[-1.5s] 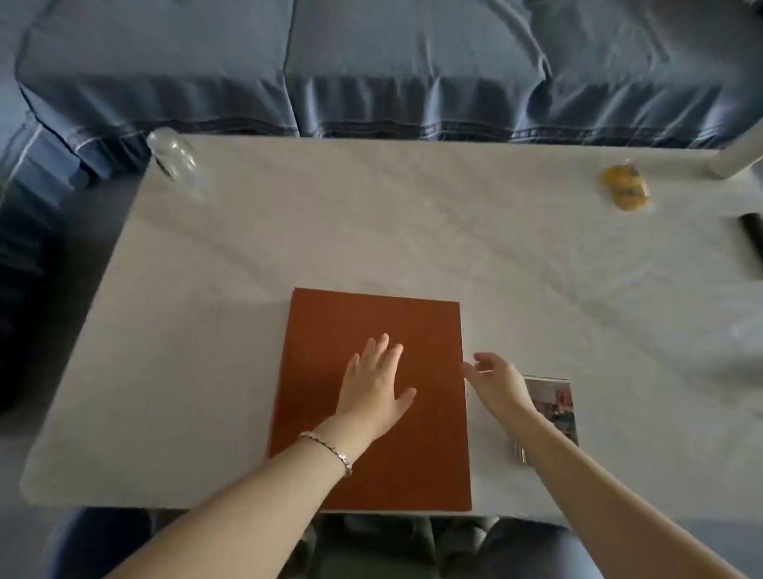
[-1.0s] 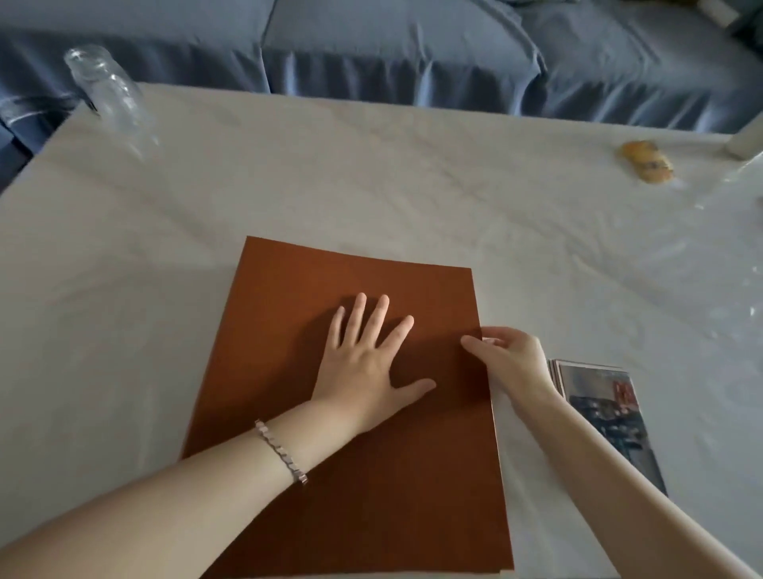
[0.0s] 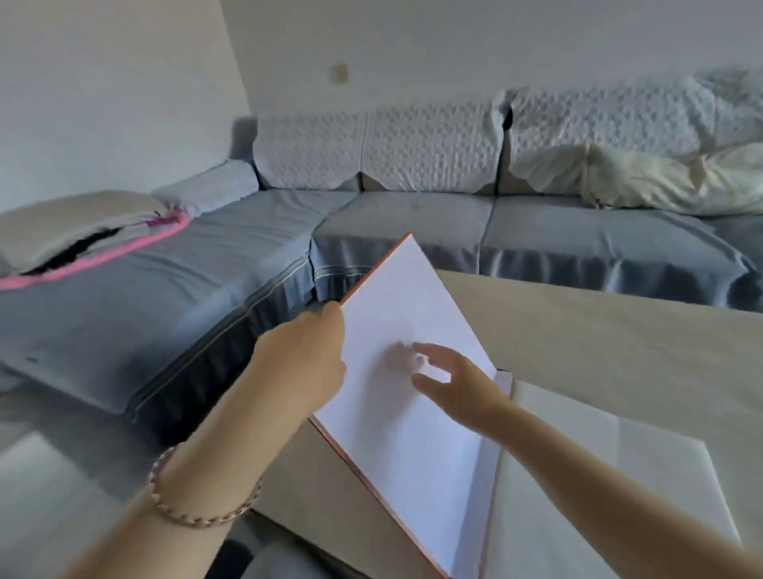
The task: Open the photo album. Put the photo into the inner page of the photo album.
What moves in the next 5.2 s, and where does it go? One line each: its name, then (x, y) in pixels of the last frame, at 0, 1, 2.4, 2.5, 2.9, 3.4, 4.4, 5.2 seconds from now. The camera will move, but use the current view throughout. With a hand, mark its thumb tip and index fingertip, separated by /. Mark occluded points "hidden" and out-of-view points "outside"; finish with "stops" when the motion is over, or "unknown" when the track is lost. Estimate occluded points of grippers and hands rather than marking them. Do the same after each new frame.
dark group photo with red sign: outside outside (688, 475) (673, 476) (722, 456) (658, 455) (574, 418) (582, 413)
left hand: (347, 356)/(330, 321) (530, 460)/(515, 426) (649, 470)/(659, 455) (632, 463)/(639, 446) (580, 459)/(554, 450) (578, 455)/(552, 441) (557, 458)/(521, 400) (556, 452)/(508, 433)
right hand: (408, 374)/(404, 342) outside (698, 501)/(708, 452) (706, 485)/(712, 470) (749, 475)/(736, 475) (677, 477)/(674, 482) (603, 448)/(598, 445) (610, 437)/(609, 431)

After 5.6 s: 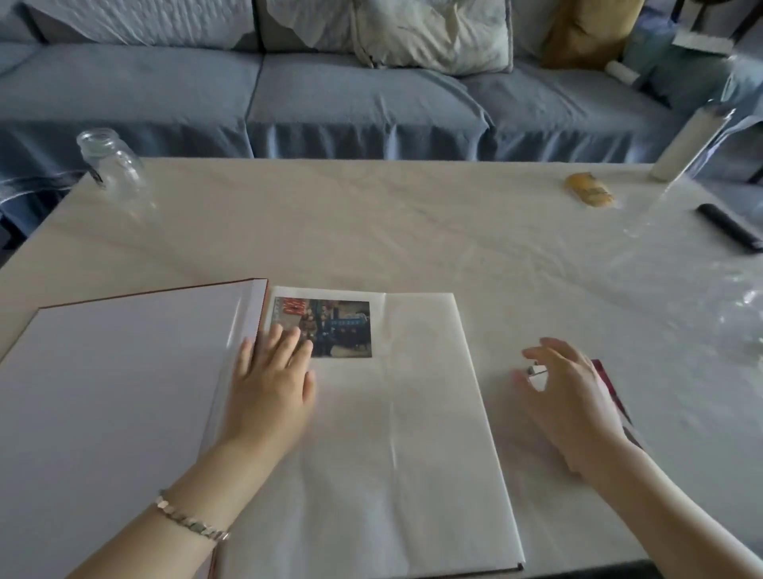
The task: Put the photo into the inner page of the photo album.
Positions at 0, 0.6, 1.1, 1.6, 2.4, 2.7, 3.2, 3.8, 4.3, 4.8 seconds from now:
group photo with red flowers: (591, 407) (590, 404) (440, 357) (327, 314) (382, 346) (393, 344) (427, 337) (436, 341) stops
left hand: (305, 378)/(297, 370) (358, 370)/(365, 345) (472, 375)/(482, 377) (299, 300)/(286, 300) (361, 328)/(349, 323) (369, 317)/(354, 301) (388, 317)/(394, 330) (402, 350)/(409, 342) (421, 347)/(408, 324) (421, 347)/(406, 333)
right hand: (519, 368)/(522, 351) (593, 492)/(584, 453) (455, 390)/(437, 355) (435, 389)/(439, 342) (438, 390)/(438, 361) (438, 390)/(438, 362) (437, 389)/(452, 343) (436, 391)/(461, 342) (437, 389)/(463, 341) (443, 391)/(457, 354)

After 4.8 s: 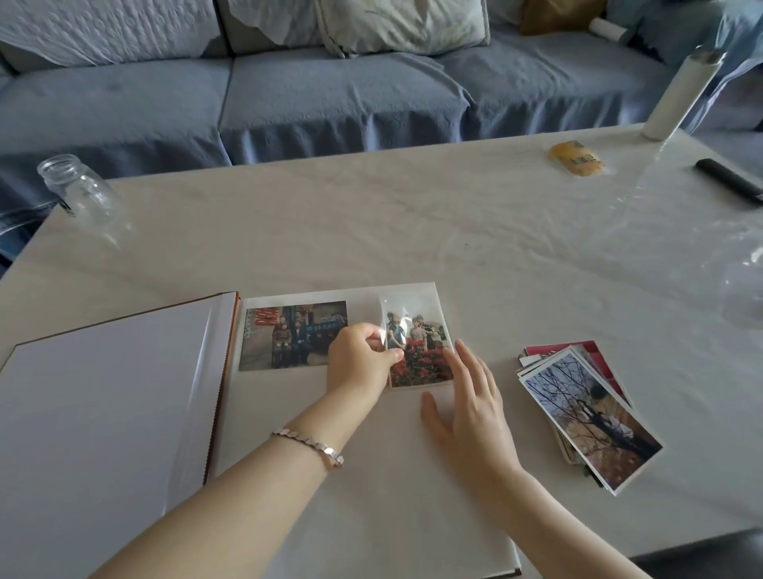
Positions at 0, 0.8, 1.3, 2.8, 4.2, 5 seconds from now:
photo of people by bare tree: (591, 419) (576, 396) (400, 373) (373, 511) (441, 494) (451, 497)
left hand: (400, 347)/(385, 333) (385, 341)/(366, 299) (419, 379)/(434, 372) (358, 463)/(338, 458) (382, 436)/(389, 450) (424, 489)/(405, 481)
right hand: (424, 392)/(438, 350) (549, 402)/(552, 388) (401, 405)/(384, 374) (422, 450)/(442, 381) (443, 441)/(438, 388) (441, 436)/(440, 391)

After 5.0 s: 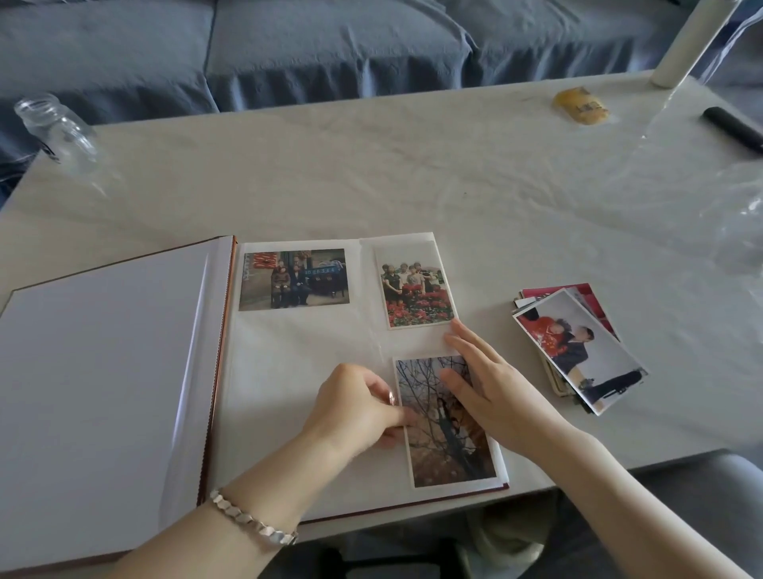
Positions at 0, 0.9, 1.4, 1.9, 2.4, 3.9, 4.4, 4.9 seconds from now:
photo of couple in red and black: (581, 350) (570, 335) (553, 313) (388, 349) (438, 322) (303, 353) (292, 354) (292, 354)
left hand: (420, 415)/(403, 408) (409, 390)/(382, 373) (383, 323)/(386, 327) (356, 317)/(354, 300) (335, 340)/(315, 311) (313, 347)/(312, 298) (314, 350)/(311, 301) (322, 350)/(312, 303)
right hand: (437, 368)/(437, 330) (533, 355)/(557, 320) (561, 343)/(555, 327) (403, 341)/(430, 289) (460, 311)/(460, 281) (353, 333)/(358, 346) (356, 334)/(358, 340) (367, 330)/(361, 337)

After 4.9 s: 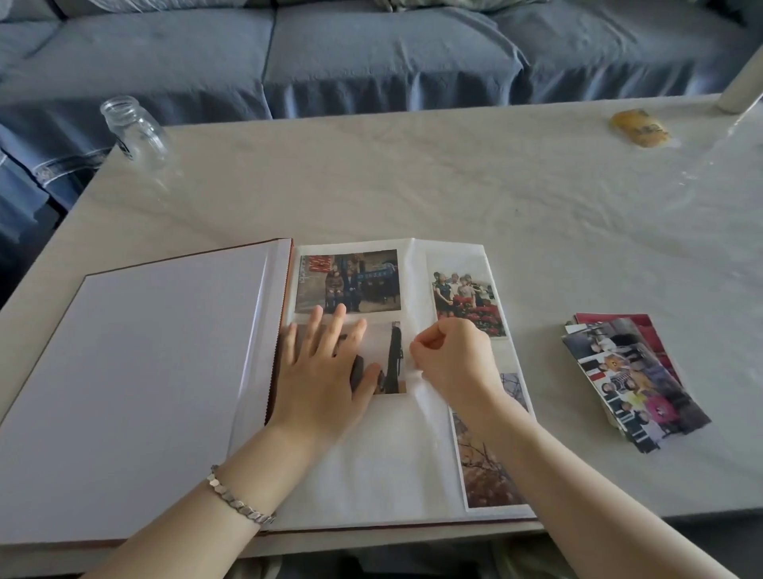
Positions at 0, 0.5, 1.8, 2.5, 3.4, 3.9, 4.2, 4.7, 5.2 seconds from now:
photo of children in colorful clothes: (635, 382) (638, 380) (647, 339) (462, 397) (476, 467) (479, 476) (415, 474) (386, 473) (366, 474)
left hand: (377, 358)/(364, 310) (398, 371)/(373, 308) (517, 315)/(515, 338) (439, 327)/(430, 296) (416, 402)/(384, 323) (410, 396)/(383, 326) (404, 387)/(387, 326) (357, 368)/(370, 331) (357, 366)/(369, 331)
right hand: (419, 341)/(412, 348) (556, 364)/(574, 337) (597, 349)/(589, 335) (450, 355)/(453, 332) (488, 438)/(497, 429) (481, 451)/(483, 445) (423, 446)/(419, 439) (441, 427)/(439, 407) (429, 434)/(428, 427)

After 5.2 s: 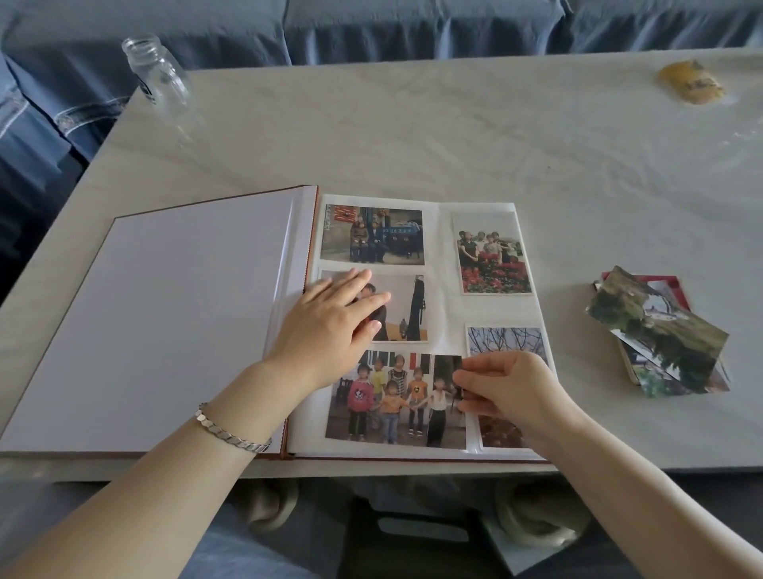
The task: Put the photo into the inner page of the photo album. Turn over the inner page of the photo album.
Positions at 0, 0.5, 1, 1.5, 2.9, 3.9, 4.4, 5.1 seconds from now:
photo of children in colorful clothes: (396, 399) (380, 399) (364, 399) (364, 399) (364, 399) hidden hidden hidden
left hand: (382, 312)/(394, 280) (381, 310)/(395, 275) (381, 309)/(395, 274) (384, 312)/(392, 284) (464, 249)/(441, 259) (114, 289)/(95, 253) (246, 281)/(237, 247) (473, 255)/(478, 259)
right hand: (450, 378)/(450, 372) (432, 358)/(438, 373) (431, 373)/(439, 378) (459, 344)/(468, 324) (473, 282)/(490, 245) (234, 303)/(258, 316) (261, 321)/(263, 275) (625, 361)/(637, 347)

